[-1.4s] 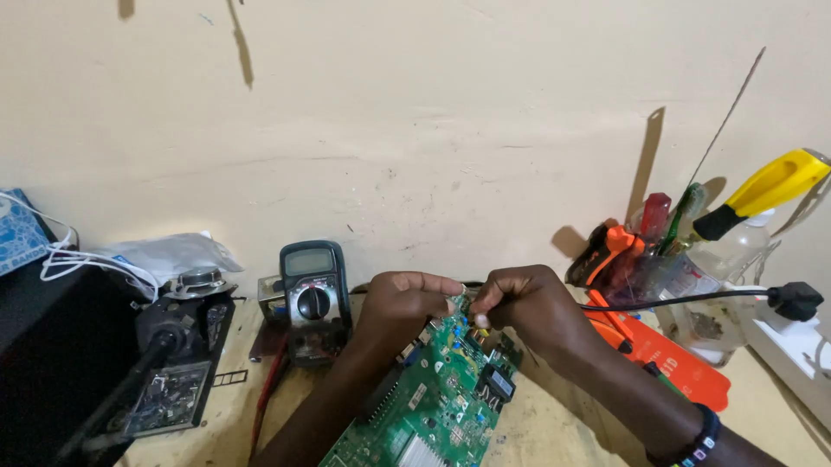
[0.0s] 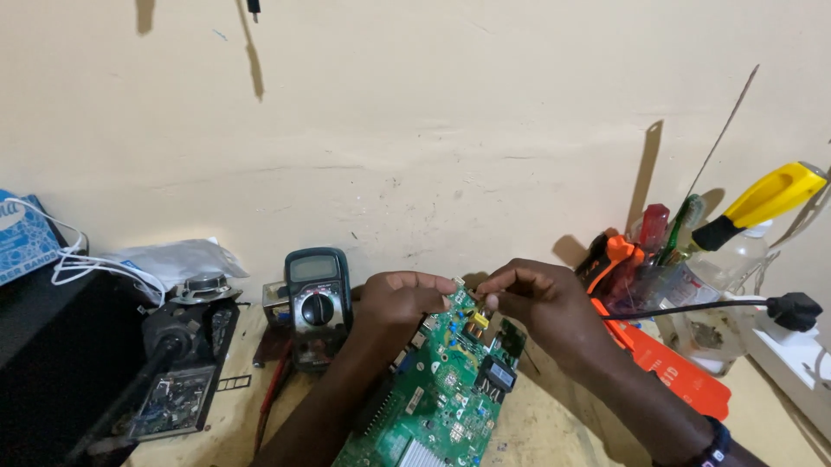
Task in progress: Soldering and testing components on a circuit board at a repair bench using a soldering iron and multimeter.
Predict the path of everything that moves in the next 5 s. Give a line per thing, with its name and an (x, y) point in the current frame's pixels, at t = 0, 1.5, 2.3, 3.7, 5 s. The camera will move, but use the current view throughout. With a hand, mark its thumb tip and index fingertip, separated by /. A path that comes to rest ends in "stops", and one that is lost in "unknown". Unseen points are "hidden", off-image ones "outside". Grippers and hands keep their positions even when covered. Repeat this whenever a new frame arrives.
green circuit board: (439, 389) (473, 381) (481, 383) (443, 374) (428, 346)
left hand: (443, 298)/(452, 286) (466, 274)/(474, 274) (432, 264)/(452, 245) (508, 299)/(532, 293) (424, 254)/(472, 249)
right hand: (481, 303)/(478, 290) (494, 282)/(483, 267) (495, 284)/(489, 268) (519, 236)/(515, 260) (504, 253)/(491, 251)

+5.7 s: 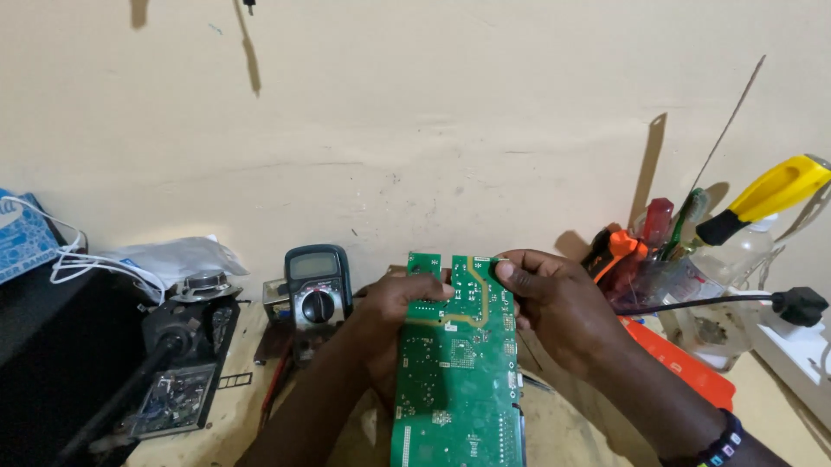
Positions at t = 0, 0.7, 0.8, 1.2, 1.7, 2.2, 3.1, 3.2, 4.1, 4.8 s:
green circuit board: (458, 370) (454, 372) (455, 372) (455, 370) (455, 371) (454, 371) (452, 371) (452, 371) (434, 375) (412, 381)
left hand: (459, 291)/(450, 293) (478, 291)/(475, 290) (480, 290)/(479, 291) (484, 287)/(481, 286) (479, 291)/(476, 291) (479, 295)/(476, 294) (482, 297)/(475, 294) (483, 298)/(473, 295) (451, 300)/(444, 304) (433, 292)/(432, 303)
right hand: (496, 267)/(489, 272) (490, 269)/(481, 274) (490, 269)/(483, 274) (493, 269)/(485, 274) (493, 269)/(484, 274) (492, 270)/(484, 275) (491, 271)/(483, 277) (491, 271)/(482, 276) (481, 285)/(475, 289) (480, 355)/(500, 361)

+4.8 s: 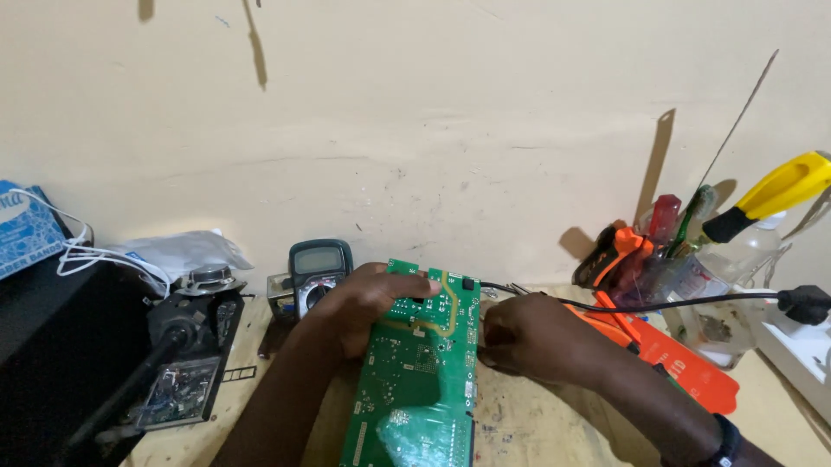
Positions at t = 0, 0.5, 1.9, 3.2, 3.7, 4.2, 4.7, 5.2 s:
green circuit board: (418, 376) (437, 384) (436, 402) stops
black soldering iron: (136, 388) (136, 388) (136, 388) (63, 403) (367, 185) (254, 281) (247, 280) (479, 210)
left hand: (438, 288)/(437, 299) (458, 302)/(442, 314) (451, 312)/(442, 313) (436, 285)/(447, 307) (461, 305)/(464, 316) (472, 291)/(442, 335) (474, 296)/(443, 328) (431, 307)/(427, 309)
right hand: (485, 352)/(505, 358) (527, 325)/(541, 323) (498, 319)/(486, 325) (100, 409)/(89, 405) (395, 147)/(382, 165) (251, 274)/(266, 281) (233, 278)/(255, 295) (471, 191)/(476, 195)

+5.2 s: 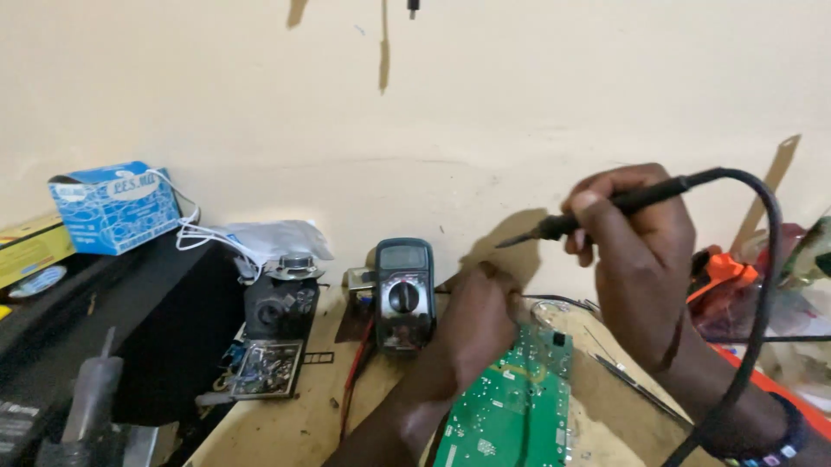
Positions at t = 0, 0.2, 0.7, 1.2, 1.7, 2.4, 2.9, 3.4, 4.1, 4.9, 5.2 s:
black soldering iron: (584, 218) (643, 270) (650, 291) (659, 292) (651, 293) (642, 298) (633, 301) (628, 306) (621, 308) stops
coil of solder wire: (545, 313) (546, 314) (548, 317) (552, 279) (539, 274) (530, 282) (508, 292) (512, 305) (522, 319) stops
left hand: (498, 311)/(495, 312) (503, 330)/(521, 292) (531, 318)/(548, 310) (535, 298)/(544, 295) (547, 287)/(539, 298) (531, 291)/(525, 286) (524, 299)/(530, 295) (527, 322)/(532, 315) (531, 337)/(541, 329) stops
right hand: (579, 199)/(585, 204) (650, 249)/(647, 251) (653, 273)/(648, 279) (673, 272)/(667, 280) (659, 272)/(662, 286) (655, 275)/(649, 285) (639, 278)/(636, 282) (633, 283)/(631, 285) (623, 289)/(621, 291) stops

